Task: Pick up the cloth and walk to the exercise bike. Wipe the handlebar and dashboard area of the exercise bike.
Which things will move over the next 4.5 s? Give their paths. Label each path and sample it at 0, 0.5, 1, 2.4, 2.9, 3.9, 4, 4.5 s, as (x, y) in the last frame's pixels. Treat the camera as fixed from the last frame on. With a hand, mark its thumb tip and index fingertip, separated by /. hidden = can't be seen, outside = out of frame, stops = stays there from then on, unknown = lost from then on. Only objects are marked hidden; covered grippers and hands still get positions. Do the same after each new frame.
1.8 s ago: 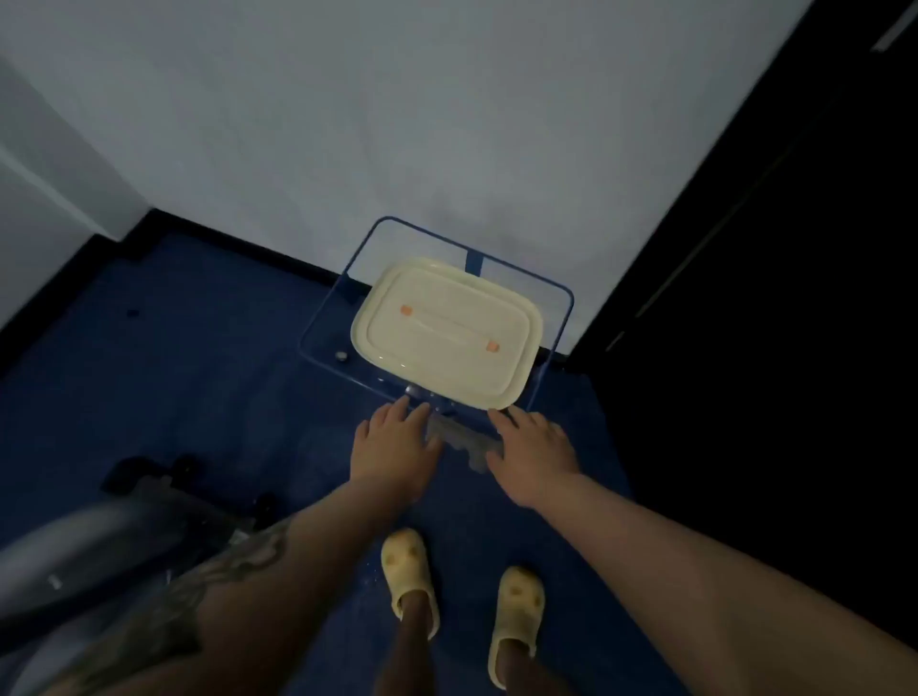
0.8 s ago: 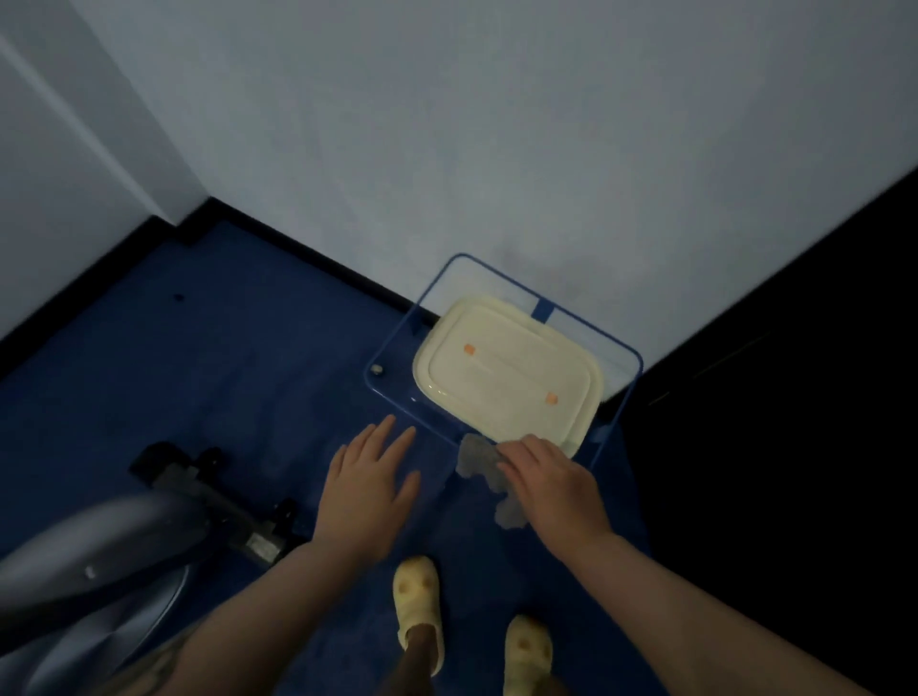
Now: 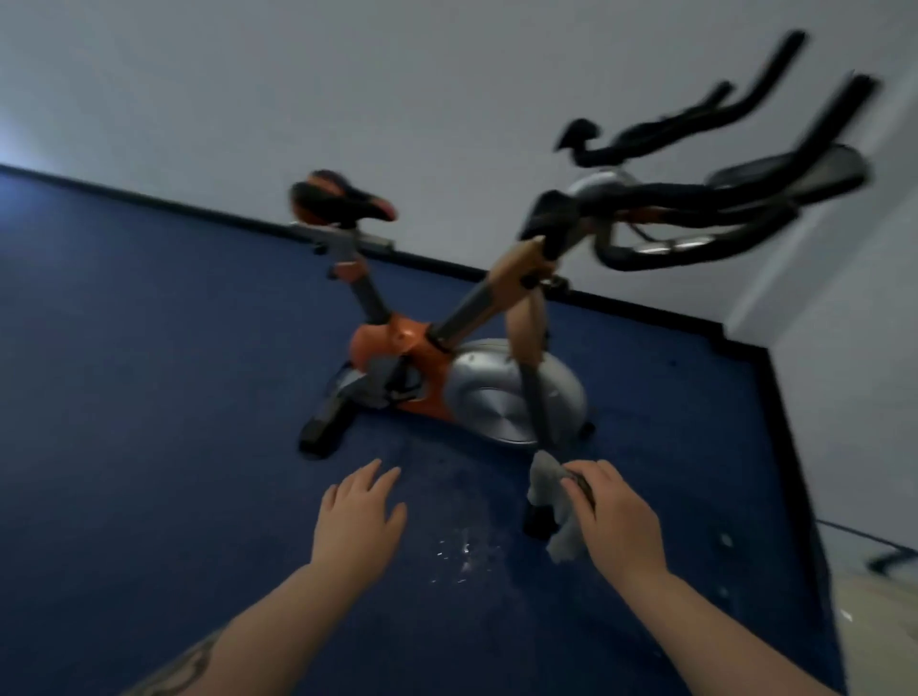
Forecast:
grey cleaning cloth: (554, 502) (235, 445) (196, 310) (292, 155) (358, 142) (516, 137) (526, 134) (569, 90)
left hand: (406, 496)/(397, 456) (101, 462)/(107, 436) (120, 332)/(129, 320) (268, 149)/(280, 152) (358, 132)/(371, 137) (543, 127)/(556, 133) (554, 127)/(568, 133) (595, 104)/(609, 100)
right hand: (567, 480)/(560, 479) (247, 423)/(240, 424) (202, 296)/(201, 298) (300, 149)/(300, 152) (366, 136)/(368, 140) (523, 130)/(526, 135) (532, 126)/(533, 131) (581, 78)/(580, 77)

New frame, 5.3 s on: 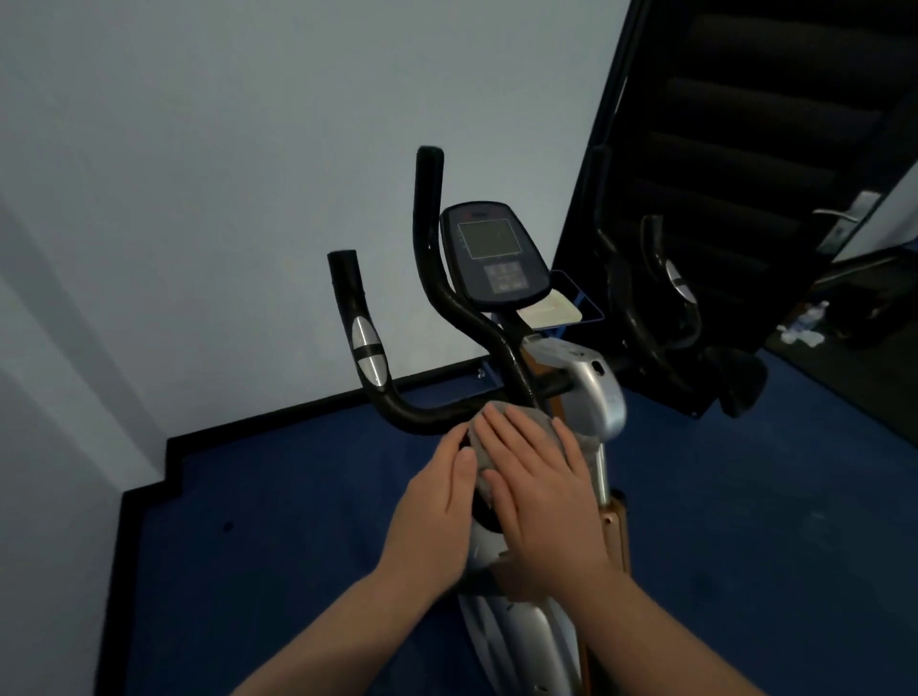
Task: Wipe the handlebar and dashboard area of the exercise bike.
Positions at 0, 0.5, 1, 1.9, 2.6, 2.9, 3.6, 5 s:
grey cleaning cloth: (498, 438) (500, 456) (506, 466) (500, 464) (507, 464) (513, 471) stops
right hand: (497, 459)/(482, 416) (509, 478)/(500, 434) (510, 485)/(496, 445) (500, 426)/(490, 390) (515, 428)/(506, 403) (522, 439)/(508, 412) (510, 432)/(495, 410) (524, 437)/(506, 413)

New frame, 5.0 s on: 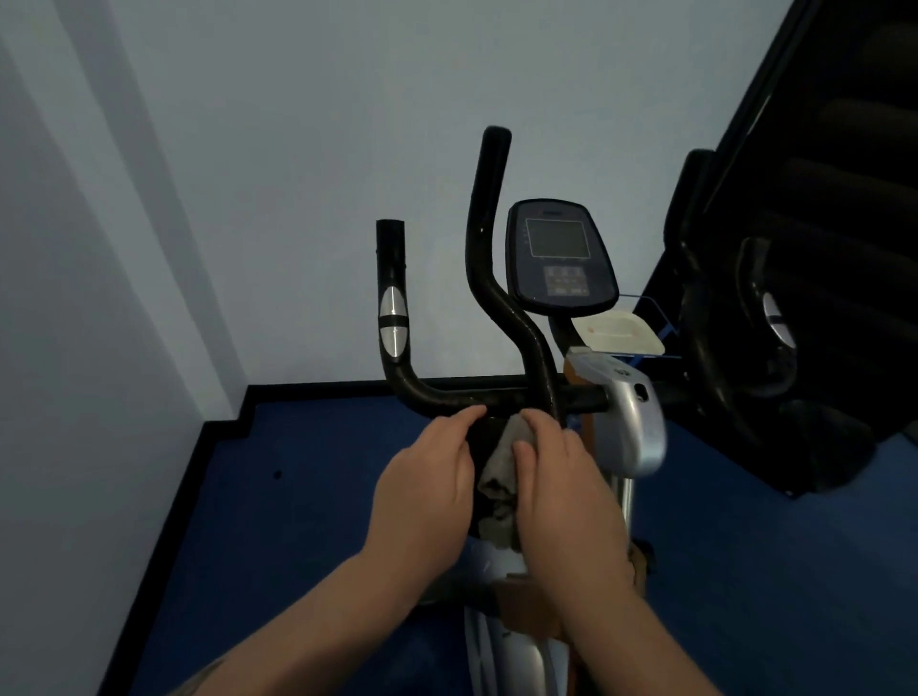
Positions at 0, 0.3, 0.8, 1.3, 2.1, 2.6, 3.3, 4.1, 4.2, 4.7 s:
grey cleaning cloth: (501, 478) (497, 468) (505, 485) (500, 478) (497, 473) (503, 485) (499, 511) (466, 521) (460, 530) (454, 511)
left hand: (462, 444)/(484, 405) (459, 437)/(484, 404) (455, 436)/(484, 408) (469, 461)/(466, 420) (467, 465)/(461, 430) (465, 429)/(496, 407) (485, 449)/(507, 403) (482, 452)/(513, 404) (484, 451)/(515, 407) (515, 454)/(570, 434)
right hand: (521, 438)/(514, 412) (514, 421)/(506, 412) (522, 442)/(520, 409) (497, 420)/(497, 420) (513, 422)/(512, 417) (532, 438)/(533, 424) (543, 475)/(545, 467) (523, 507)/(520, 492) (532, 503)/(527, 489) (521, 508)/(515, 498)

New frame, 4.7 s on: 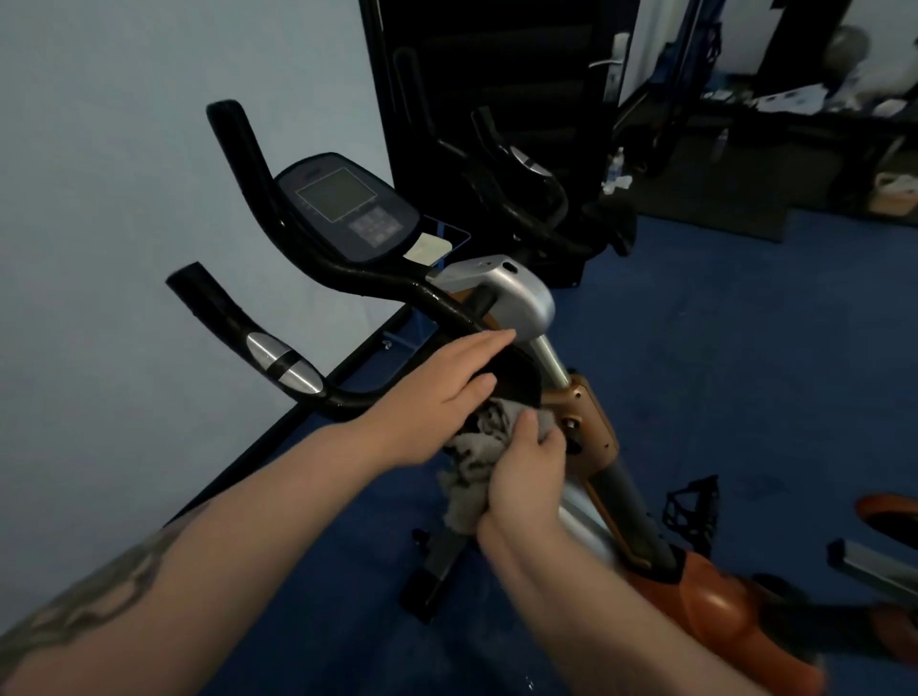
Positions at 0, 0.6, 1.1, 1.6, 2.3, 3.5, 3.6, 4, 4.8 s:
grey cleaning cloth: (478, 459) (472, 458) (494, 452) (501, 394) (493, 388) (502, 400) (507, 402) (503, 401) (482, 409)
left hand: (493, 374)/(510, 329) (494, 377)/(513, 333) (493, 373)/(508, 330) (461, 372)/(437, 333) (498, 417)/(442, 410) (508, 419)/(417, 439) (510, 420)/(420, 437) (507, 420)/(441, 430) (495, 422)/(448, 401)
right hand: (522, 408)/(507, 408) (513, 409)/(495, 412) (528, 384)/(522, 376) (492, 335)/(480, 327) (440, 374)/(427, 376) (464, 450)/(467, 459) (474, 453)/(478, 462) (460, 441)/(469, 445) (452, 388)/(433, 389)

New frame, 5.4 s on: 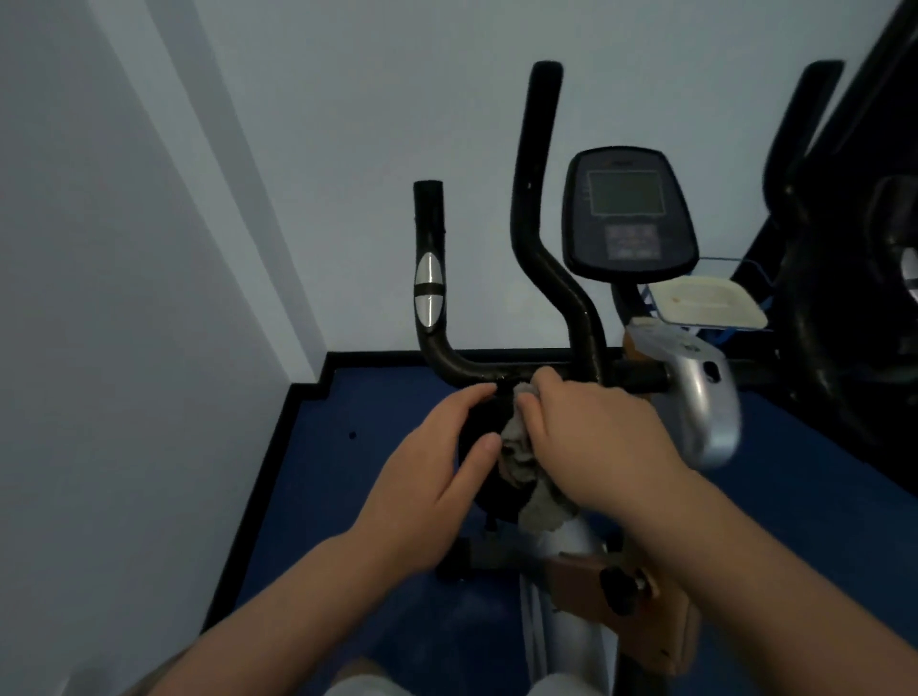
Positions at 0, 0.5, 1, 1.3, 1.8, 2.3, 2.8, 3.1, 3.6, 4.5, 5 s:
grey cleaning cloth: (528, 461) (537, 466) (525, 470) (523, 491) (569, 476) (535, 423) (527, 443) (525, 448) (555, 452) (601, 391) (611, 460)
left hand: (500, 434)/(498, 383) (498, 400)/(532, 389) (500, 405)/(531, 392) (497, 409)/(529, 388) (492, 418)/(528, 384) (488, 409)/(520, 385) (476, 406)/(513, 393) (474, 409)/(512, 393) (525, 370)/(538, 395) (506, 396)/(527, 387) (512, 399)/(534, 388)
right hand: (521, 384)/(534, 400) (564, 421)/(553, 397) (562, 416)/(559, 408) (574, 461)/(578, 439) (587, 446)/(614, 429) (532, 415)/(535, 395) (524, 461)/(513, 437) (517, 460)/(507, 444) (551, 462)/(553, 418) (590, 401)/(594, 384) (608, 422)/(614, 411)

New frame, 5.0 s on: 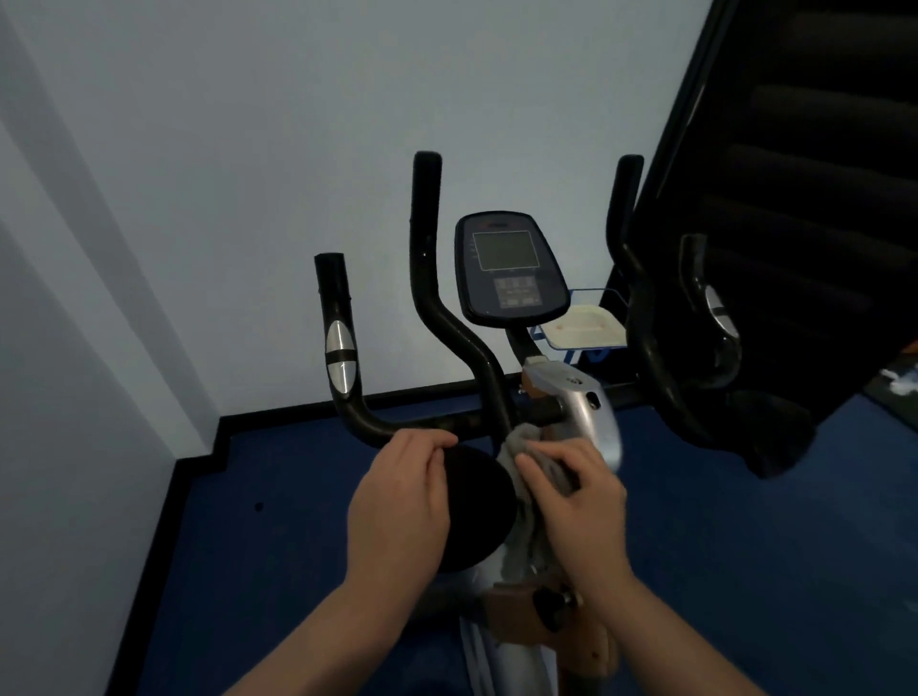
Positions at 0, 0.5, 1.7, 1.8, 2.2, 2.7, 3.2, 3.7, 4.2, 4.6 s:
grey cleaning cloth: (526, 492) (537, 474) (495, 432) (506, 435) (470, 446) (478, 451) (491, 470) (499, 474) (510, 407) (492, 368)
left hand: (435, 453)/(453, 439) (436, 457)/(457, 439) (420, 457)/(445, 438) (414, 459)/(441, 440) (408, 455)/(426, 442) (412, 458)/(428, 446) (417, 479)/(436, 442) (421, 481)/(446, 431) (444, 420)/(430, 391) (442, 421)/(425, 378)
right hand: (520, 459)/(523, 447) (524, 472)/(526, 460) (481, 437)/(476, 434) (502, 425)/(493, 420) (459, 422)/(454, 439) (480, 424)/(482, 453) (492, 462)/(483, 468) (502, 466)/(498, 484) (503, 409)/(507, 411) (483, 376)/(479, 351)

